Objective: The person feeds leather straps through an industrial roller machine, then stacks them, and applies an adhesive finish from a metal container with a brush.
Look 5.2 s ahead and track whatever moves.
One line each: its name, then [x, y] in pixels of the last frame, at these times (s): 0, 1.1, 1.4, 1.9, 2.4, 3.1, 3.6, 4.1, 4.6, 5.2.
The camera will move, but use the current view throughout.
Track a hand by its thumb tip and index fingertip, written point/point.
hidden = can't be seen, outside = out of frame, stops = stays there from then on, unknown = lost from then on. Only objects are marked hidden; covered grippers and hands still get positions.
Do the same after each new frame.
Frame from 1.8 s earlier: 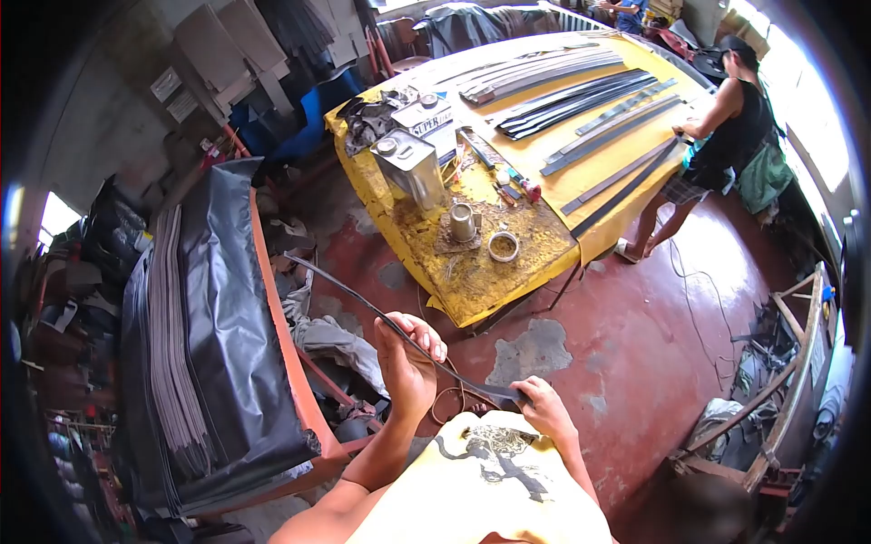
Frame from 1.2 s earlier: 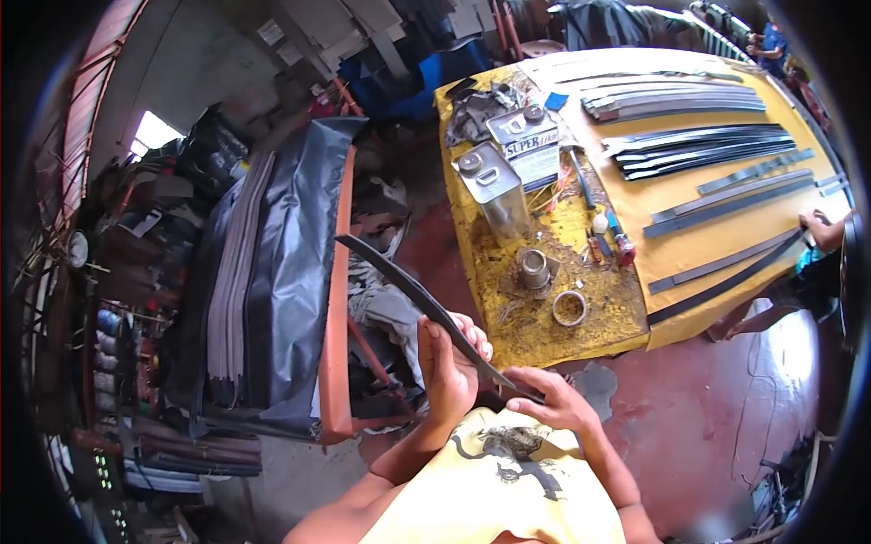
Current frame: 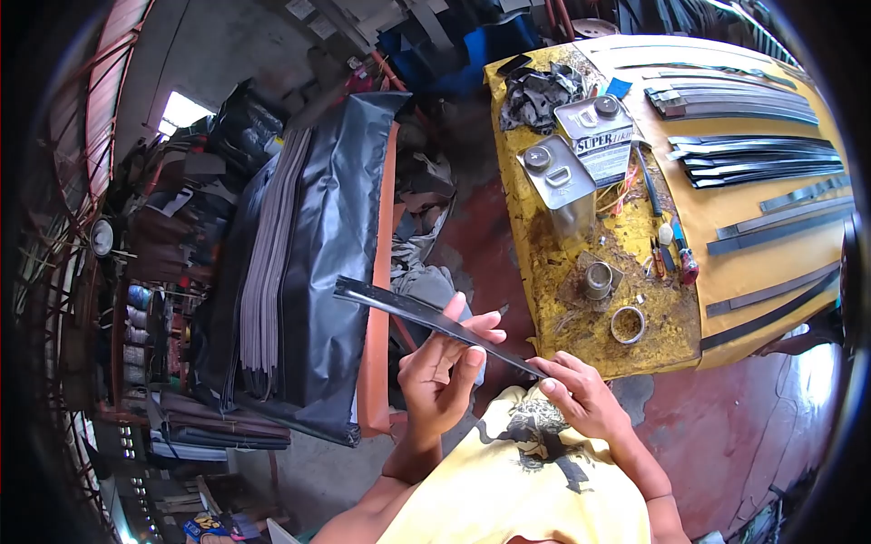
black leather strap: [446, 325] [445, 327] [452, 336] [386, 352] [399, 309] [339, 234] [303, 230] [375, 132] [379, 99] [370, 89]
left hand: [477, 348]/[458, 296] [474, 345]/[457, 304] [477, 349]/[459, 308] [370, 353]/[367, 287] [360, 288]/[357, 248] [281, 201]/[298, 165] [263, 229]/[294, 174] [374, 123]/[390, 115] [383, 95]/[393, 90] [372, 79]/[382, 74]
right hand: [543, 383]/[534, 361] [531, 383]/[517, 375] [530, 390]/[515, 371] [566, 395]/[559, 378] [545, 392]/[547, 383] [476, 358]/[493, 335] [573, 300]/[581, 287] [522, 152]/[551, 147] [520, 150]/[544, 143] [518, 148]/[547, 141]

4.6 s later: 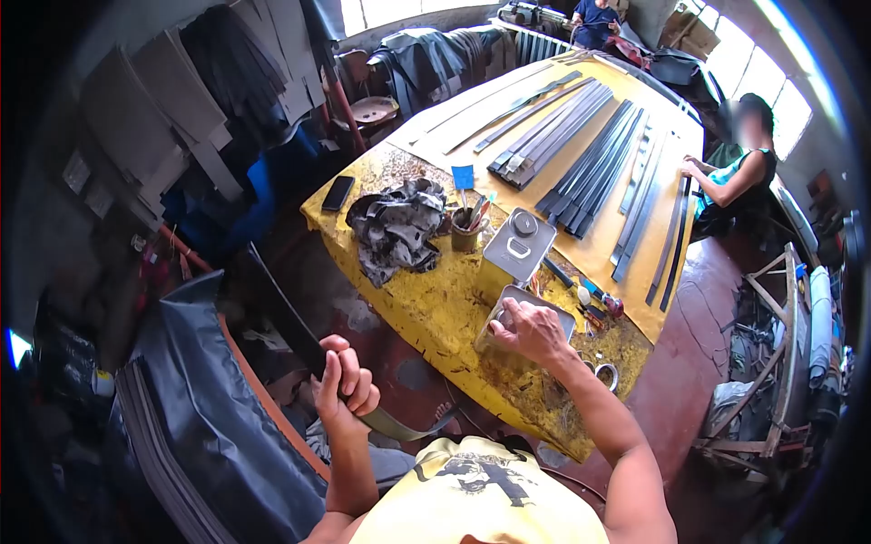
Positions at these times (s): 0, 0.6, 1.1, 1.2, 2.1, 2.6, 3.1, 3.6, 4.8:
black leather strap: [324, 367] [305, 358] [292, 268] [283, 243] [305, 174] [328, 176] [343, 165] [458, 252] [440, 249]
round metal can cap: [504, 321] [504, 321] [504, 321] [504, 321] [504, 321] [504, 321] [510, 321] [511, 325] [562, 238]
left hand: [323, 355]/[341, 344] [294, 336]/[310, 322] [286, 257]/[301, 250] [278, 232]/[292, 227] [307, 167]/[318, 166] [320, 163]/[332, 162] [337, 153]/[348, 151] [476, 264]/[472, 269] [449, 248]/[460, 263]
right hand: [494, 327]/[508, 303] [498, 327]/[512, 301] [529, 230]/[544, 217] [519, 217]/[536, 206] [544, 216]/[557, 209] [535, 228]/[550, 225] [498, 308]/[525, 308] [497, 317]/[519, 309] [556, 249]/[573, 225]

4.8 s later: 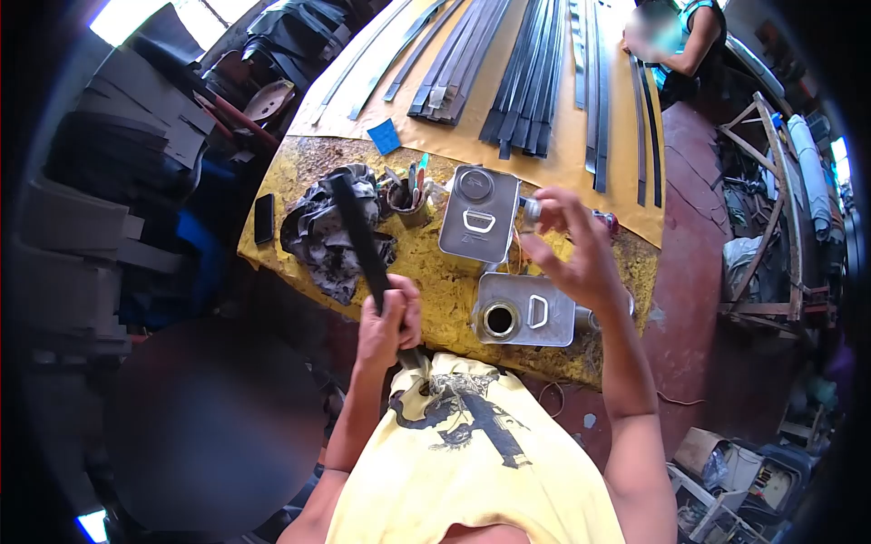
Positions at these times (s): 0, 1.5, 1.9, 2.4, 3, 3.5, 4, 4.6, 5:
black leather strap: [381, 292] [303, 293] [313, 314] [243, 309] [258, 234] [253, 220] [257, 212] [340, 238] [410, 285]
round metal can cap: [532, 211] [481, 218] stops
yellow and green toothbrush: hidden hidden hidden hidden [380, 173] [393, 173] [315, 82] [375, 226] [460, 279]
left hand: [391, 290]/[413, 293] [278, 269]/[316, 297] [282, 295]/[319, 315] [223, 300]/[248, 301] [251, 225]/[269, 229] [248, 212]/[264, 222] [249, 205]/[272, 217] [330, 250]/[352, 267] [398, 283]/[424, 313]
right hand: [529, 241]/[543, 198] [563, 338]/[572, 328] [616, 304]/[619, 300] [530, 249]/[537, 245] [365, 170]/[380, 175] [376, 178]/[395, 177] [313, 86]/[318, 80] [333, 234]/[354, 216] [413, 275]/[426, 260]

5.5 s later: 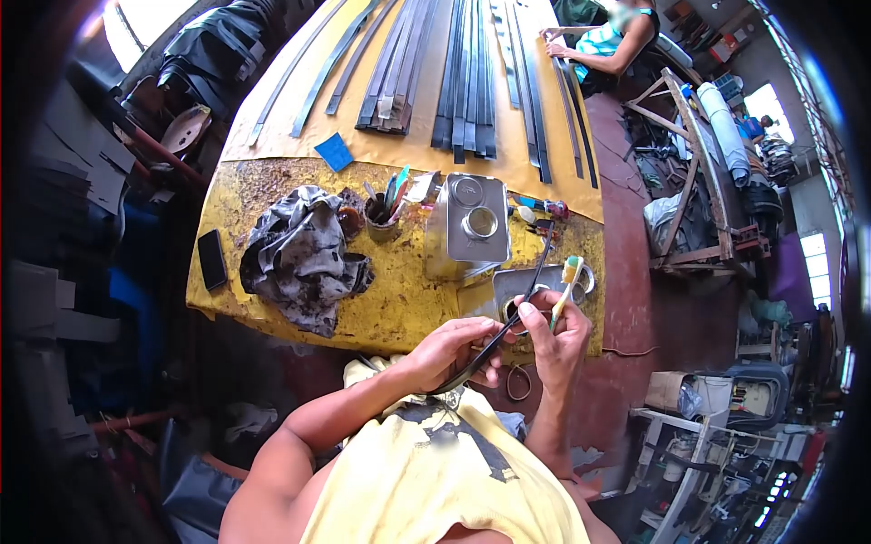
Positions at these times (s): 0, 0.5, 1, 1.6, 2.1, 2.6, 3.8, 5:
black leather strap: [498, 340] [494, 336] [479, 321] [483, 307] [457, 287] [468, 272] [397, 319] [379, 329]
rectangular metal adhesive can: [524, 292] [524, 292] [524, 292] [524, 292] [524, 292] [524, 292] [463, 332] [455, 336]
yellow and green toothbrush: [563, 294] [559, 301] [536, 299] [541, 284] [573, 308] [599, 294] [500, 355] [411, 393]
left hand: [488, 320]/[511, 337] [486, 327]/[495, 342] [471, 313]/[478, 323] [474, 303]/[487, 301] [454, 288]/[467, 285] [500, 288]/[490, 268] [411, 340]/[421, 315] [388, 347]/[401, 325]
right hand: [526, 304]/[527, 300] [522, 313]/[517, 305] [501, 307]/[497, 292] [506, 294]/[501, 281] [576, 337]/[573, 322] [581, 304]/[591, 298] [489, 356]/[508, 340] [396, 434]/[417, 415]

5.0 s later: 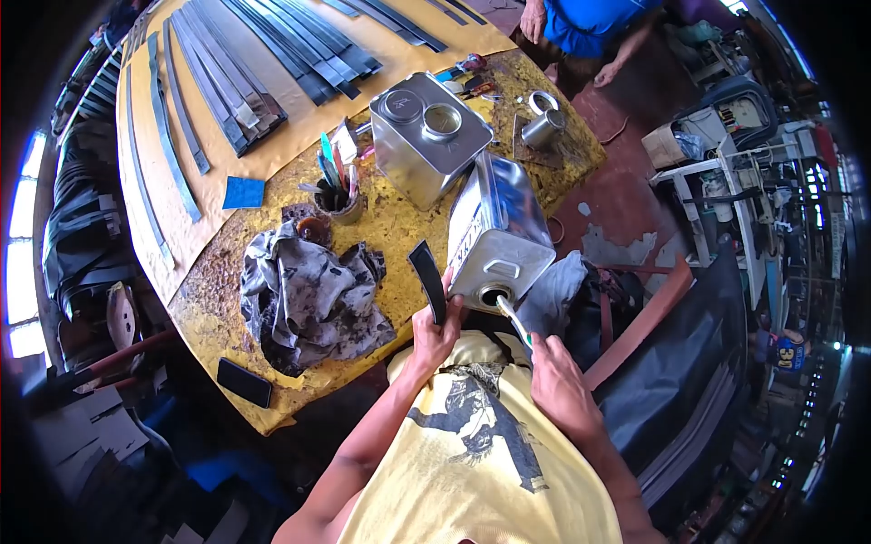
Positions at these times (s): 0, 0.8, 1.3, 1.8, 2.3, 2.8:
black leather strap: [435, 294] [437, 297] [447, 291] [442, 290] [447, 287] [451, 277]
yellow and green toothbrush: [516, 321] [502, 313] [522, 313] [508, 304] [525, 308] [524, 298]
left hand: [457, 301]/[449, 272] [459, 304]/[450, 274] [465, 299]/[454, 267] [465, 298]/[454, 266] [469, 295]/[457, 261] [474, 286]/[461, 254]
right hand: [538, 366]/[537, 334] [513, 350]/[516, 323] [539, 348]/[535, 341] [520, 344]/[523, 316] [545, 346]/[545, 330] [539, 334]/[541, 312]

